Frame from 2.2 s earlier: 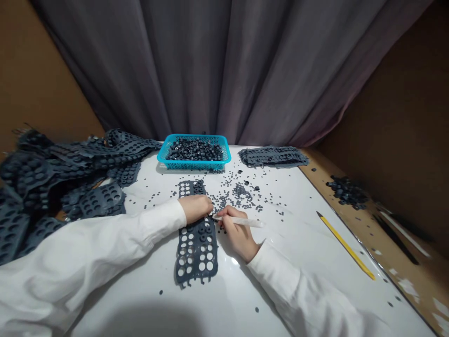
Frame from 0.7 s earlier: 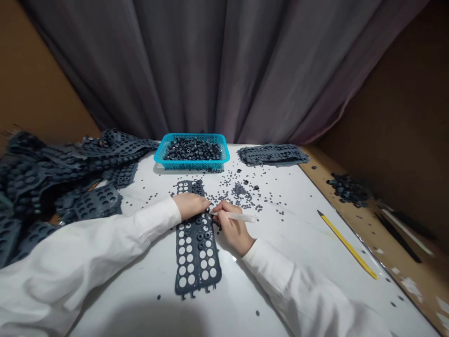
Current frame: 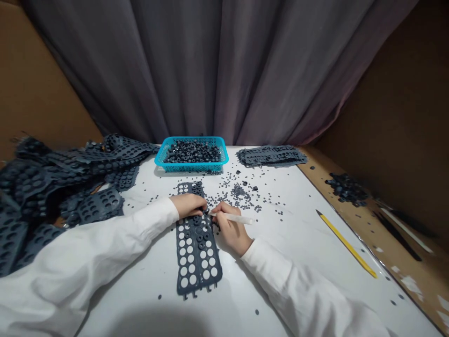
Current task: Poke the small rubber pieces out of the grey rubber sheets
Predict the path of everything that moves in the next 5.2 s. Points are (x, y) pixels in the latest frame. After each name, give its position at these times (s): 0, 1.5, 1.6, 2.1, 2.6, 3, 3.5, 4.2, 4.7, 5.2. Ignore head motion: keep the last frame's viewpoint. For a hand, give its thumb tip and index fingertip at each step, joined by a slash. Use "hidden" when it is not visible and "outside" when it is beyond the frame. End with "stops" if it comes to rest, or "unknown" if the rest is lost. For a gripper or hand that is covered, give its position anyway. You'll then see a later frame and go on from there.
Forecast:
grey perforated rubber sheet: (196, 235) (197, 232) (197, 232) (197, 232) (197, 232) (197, 232) (197, 231) (197, 225) (201, 225) (201, 226)
white poking tool: (233, 217) (237, 215) (237, 214) (238, 213) (238, 207) (234, 208) (233, 211) (232, 210) (238, 198) (230, 199)
handful of small rubber rings: hidden (198, 195) (199, 194) (203, 144) hidden hidden hidden hidden hidden hidden
left hand: (203, 213)/(203, 213) (205, 194)/(204, 191) (207, 197)/(206, 192) (212, 144)/(211, 137) (205, 192)/(206, 191) (203, 208)/(206, 206) (202, 208)/(204, 207) (196, 193)/(196, 195) (204, 200)/(203, 200) (203, 200)/(204, 201)
right hand: (219, 212)/(214, 217) (222, 209)/(215, 211) (222, 209)/(215, 211) (224, 207)/(217, 209) (224, 203)/(218, 205) (220, 205)/(215, 208) (220, 206)/(214, 209) (221, 207)/(215, 211) (222, 196)/(219, 197) (217, 199)/(214, 200)

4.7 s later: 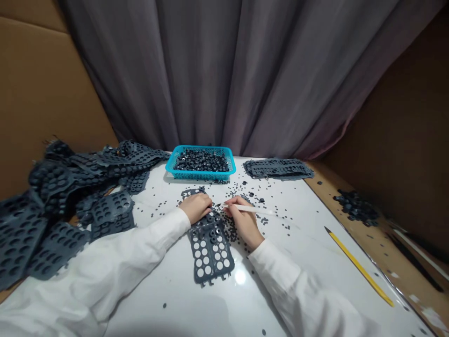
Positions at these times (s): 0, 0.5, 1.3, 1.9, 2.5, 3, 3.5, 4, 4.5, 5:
white poking tool: (246, 209) (238, 209) (236, 213) (236, 212) (238, 215) (223, 214) (225, 208) (228, 206) (230, 205) (233, 204)
right hand: (230, 205)/(227, 207) (224, 209)/(221, 210) (224, 210)/(222, 215) (224, 210)/(220, 213) (223, 211)/(219, 213) (215, 208)/(218, 204) (212, 202)/(222, 199) (214, 199)/(224, 197) (216, 197)/(227, 195) (220, 199)/(230, 194)

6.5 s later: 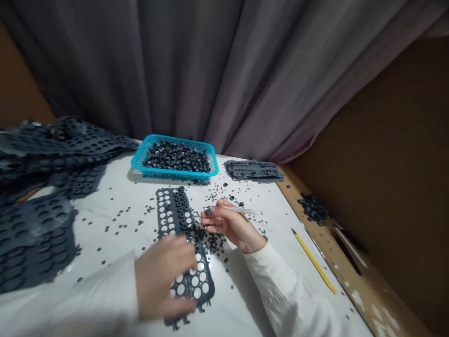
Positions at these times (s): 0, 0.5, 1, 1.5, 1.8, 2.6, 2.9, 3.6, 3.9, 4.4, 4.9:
grey perforated rubber sheet: (182, 242) (182, 242) (182, 242) (182, 242) (174, 287) (176, 281) (175, 280) (176, 283) (175, 282) (180, 253) (182, 266)
white poking tool: (237, 210) (292, 237) (336, 209) (327, 198) (221, 228) (223, 238) (221, 237) (223, 228) (222, 232) (224, 231) outside
small dark rubber piece: (209, 213) (257, 233) hidden hidden hidden hidden hidden hidden hidden hidden hidden
left hand: (197, 295)/(190, 272) (181, 330)/(193, 327) unknown
right hand: (209, 209)/(219, 209) (261, 234)/(270, 228) (338, 208)/(341, 207) (311, 183)/(296, 177) (215, 223)/(206, 229) (208, 235)/(203, 244) (209, 235)/(202, 244) (210, 225)/(202, 229) (209, 227)/(201, 232) (210, 226)/(202, 231) (201, 331)/(204, 322)

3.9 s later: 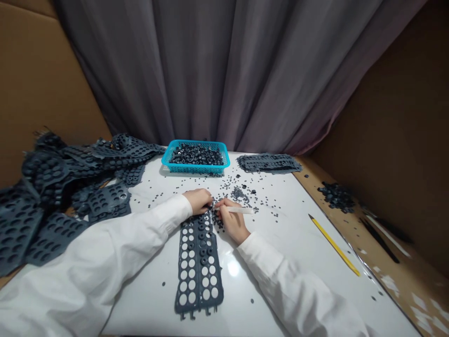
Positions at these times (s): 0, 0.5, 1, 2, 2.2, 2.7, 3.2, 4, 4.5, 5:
grey perforated rubber sheet: (198, 247) (201, 227) (202, 231) (205, 241) stops
white poking tool: (234, 210) (235, 209) (235, 279) (235, 204) (235, 203) (231, 206) (233, 206) (229, 208) (230, 208) (234, 213)
left hand: (205, 209)/(208, 209) (196, 189)/(196, 190) (207, 200)/(207, 199) (207, 205)/(210, 202) (208, 205)/(211, 203) (209, 201)/(209, 203) (208, 204)/(210, 203) (208, 198)/(207, 200) (207, 195)/(208, 196) (208, 196)/(210, 195)
right hand: (222, 206)/(216, 210) (223, 205)/(217, 209) (216, 272)/(219, 268) (225, 201)/(218, 204) (223, 201)/(217, 203) (222, 203)/(217, 208) stops

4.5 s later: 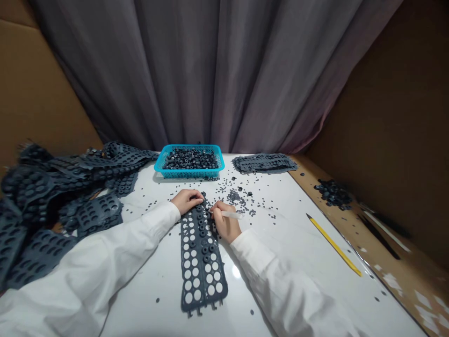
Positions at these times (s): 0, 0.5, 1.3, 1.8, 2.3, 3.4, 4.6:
grey perforated rubber sheet: (200, 246) (200, 248) (199, 236) (197, 231) stops
white poking tool: (226, 213) (230, 218) (219, 213) (218, 207) (219, 206) (221, 206) (216, 207)
left hand: (203, 201)/(203, 201) (203, 201)/(205, 200) (204, 209)/(207, 198) stops
right hand: (217, 208)/(211, 215) (217, 210)/(210, 213) (210, 208)/(215, 204) (209, 202)/(215, 201) (209, 200)/(217, 199) (212, 203)/(220, 197) (208, 208)/(213, 201)

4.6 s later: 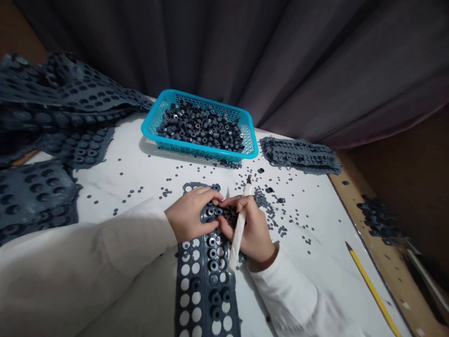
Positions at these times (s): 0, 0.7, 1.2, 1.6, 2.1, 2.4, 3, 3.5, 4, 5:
white poking tool: (240, 225) (241, 227) (256, 234) (275, 219) (265, 220) (263, 224) (260, 225) (261, 228) (265, 212) (256, 217)
left hand: (216, 219)/(223, 203) (217, 220)/(223, 204) (219, 221)/(224, 203) (214, 205)/(222, 203) (212, 206)/(219, 204) (215, 205)/(219, 205) (218, 190)/(214, 190) (220, 196)/(220, 194) (212, 193)/(222, 192) (223, 190)/(219, 193)
right hand: (225, 218)/(238, 215) (229, 220)/(237, 219) (236, 214)/(245, 216) (247, 198)/(238, 208) (240, 203)/(231, 213) (239, 204)/(234, 219) (240, 205)/(239, 223) (239, 205)/(234, 220) (244, 193)/(241, 204) (241, 196)/(240, 207)

